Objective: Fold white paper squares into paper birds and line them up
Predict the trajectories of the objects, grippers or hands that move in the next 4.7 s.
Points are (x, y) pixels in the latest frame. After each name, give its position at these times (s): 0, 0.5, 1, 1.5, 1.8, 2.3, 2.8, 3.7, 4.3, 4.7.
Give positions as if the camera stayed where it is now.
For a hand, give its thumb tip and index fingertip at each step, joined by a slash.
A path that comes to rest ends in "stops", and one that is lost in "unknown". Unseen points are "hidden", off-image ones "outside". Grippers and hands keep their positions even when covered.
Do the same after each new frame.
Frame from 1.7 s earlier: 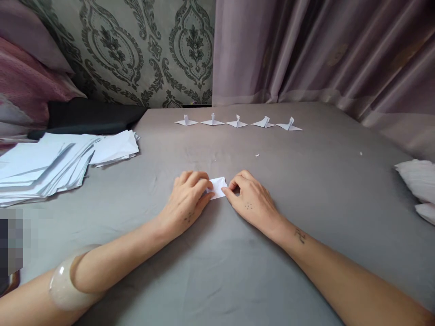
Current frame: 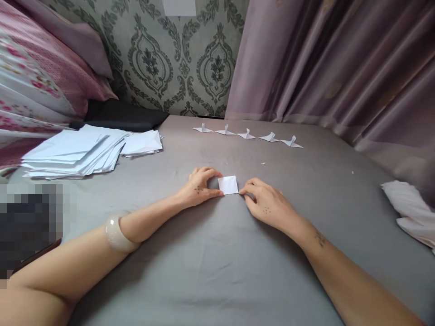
left hand: (223, 193)/(221, 179) (223, 192)/(225, 175) (223, 192)/(223, 193) (224, 191)/(224, 187) (220, 189)/(219, 190) (221, 187)/(220, 189) (220, 183)/(216, 188) (216, 184)/(216, 186) (217, 184)/(221, 186) (227, 197)/(226, 194)
right hand: (250, 196)/(241, 197) (236, 186)/(232, 182) (241, 188)/(230, 184) (235, 191)/(229, 185) (236, 193)/(229, 183) (234, 188)/(232, 190) (233, 183)/(237, 189) (237, 187)/(229, 187) (251, 188)/(241, 191) (246, 186)/(242, 185)

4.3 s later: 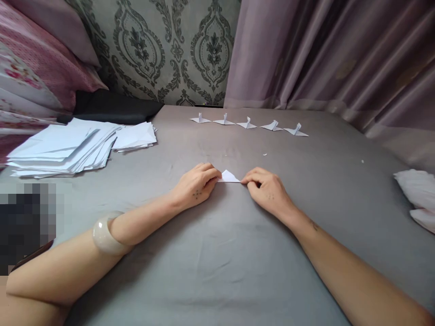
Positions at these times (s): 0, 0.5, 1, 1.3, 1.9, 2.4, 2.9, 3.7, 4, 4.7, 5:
left hand: (215, 179)/(221, 180) (226, 192)/(226, 189) (223, 189)/(225, 186) (223, 188)/(225, 182) (224, 189)/(225, 180) (223, 188)/(225, 180) (224, 187)/(227, 177) (222, 174)/(229, 166) (222, 170)/(231, 179) (222, 172)/(219, 167) (211, 170)/(206, 159)
right hand: (253, 182)/(242, 185) (247, 179)/(243, 178) (239, 186)/(240, 184) (242, 186)/(241, 184) (243, 185)/(239, 186) (238, 184)/(239, 185) (239, 184)/(238, 187) (230, 189)/(230, 164) (234, 188)/(231, 164) (249, 177)/(236, 165) (238, 186)/(230, 186)

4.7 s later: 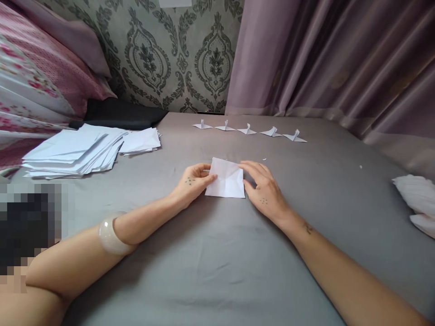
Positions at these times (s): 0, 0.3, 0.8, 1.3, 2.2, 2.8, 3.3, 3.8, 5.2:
left hand: (222, 175)/(220, 170) (212, 173)/(208, 163) (212, 173)/(210, 168) (219, 188)/(224, 190) (227, 183)/(223, 187) (228, 183)/(223, 186) (225, 175)/(216, 184) (212, 180)/(220, 180) (229, 196)/(236, 191)
right hand: (248, 181)/(236, 168) (238, 189)/(230, 189) (239, 187)/(234, 188) (241, 189)/(237, 193) (241, 187)/(240, 191) (245, 187)/(240, 188) (240, 191)/(228, 193) (240, 191)/(226, 189) (257, 200)/(248, 206)

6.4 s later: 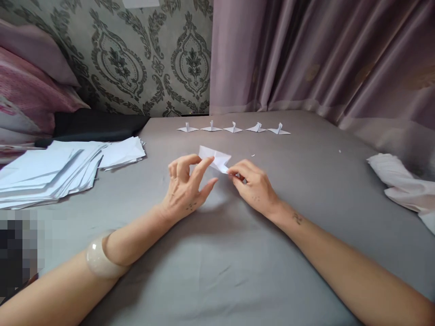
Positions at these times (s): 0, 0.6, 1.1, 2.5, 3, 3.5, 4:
creased white paper square: (216, 159) (215, 178) (215, 175) stops
left hand: (213, 181)/(212, 160) (222, 194)/(216, 195) (218, 184)/(219, 182) (215, 186)/(215, 186) (216, 188)/(218, 183) (205, 188)/(215, 189) (213, 186)/(218, 189)
right hand: (232, 176)/(226, 175) (233, 186)/(233, 189) (234, 183)/(234, 186) (237, 193)/(223, 191) (241, 195)/(226, 192) stops

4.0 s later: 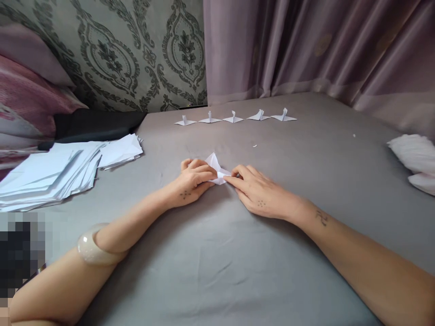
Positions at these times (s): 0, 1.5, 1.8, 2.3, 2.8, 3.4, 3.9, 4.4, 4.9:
left hand: (212, 181)/(218, 184) (215, 186)/(232, 181) (220, 186)/(231, 181) (210, 176)/(209, 159) (213, 176)/(211, 175) (205, 176)/(211, 182) (217, 182)/(212, 189) (214, 181)/(214, 178) (207, 172)/(212, 161)
right hand: (242, 190)/(224, 184) (252, 191)/(236, 189) (247, 177)/(243, 185) (237, 179)/(226, 175) (222, 180)/(215, 170) (237, 175)/(228, 178) (232, 179)/(231, 183) (234, 180)/(225, 185) (235, 186)/(221, 184)

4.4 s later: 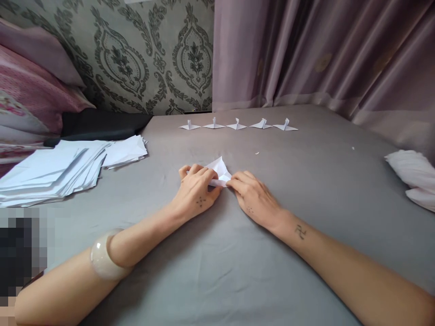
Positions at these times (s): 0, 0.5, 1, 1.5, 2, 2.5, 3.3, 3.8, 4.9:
left hand: (216, 186)/(217, 182) (211, 177)/(216, 166) (220, 188)/(223, 188) (219, 191)/(221, 193) (218, 191)/(219, 195) (219, 192)/(223, 192) (228, 197)/(233, 187) (215, 179)/(217, 165) (222, 182)/(218, 186)
right hand: (236, 186)/(226, 190) (237, 191)/(223, 189) (237, 192)/(227, 195) (238, 183)/(233, 183) (233, 182)/(232, 185) (237, 183)/(236, 181) (240, 180)/(237, 181) (242, 174)/(233, 178) (240, 183)/(236, 184)

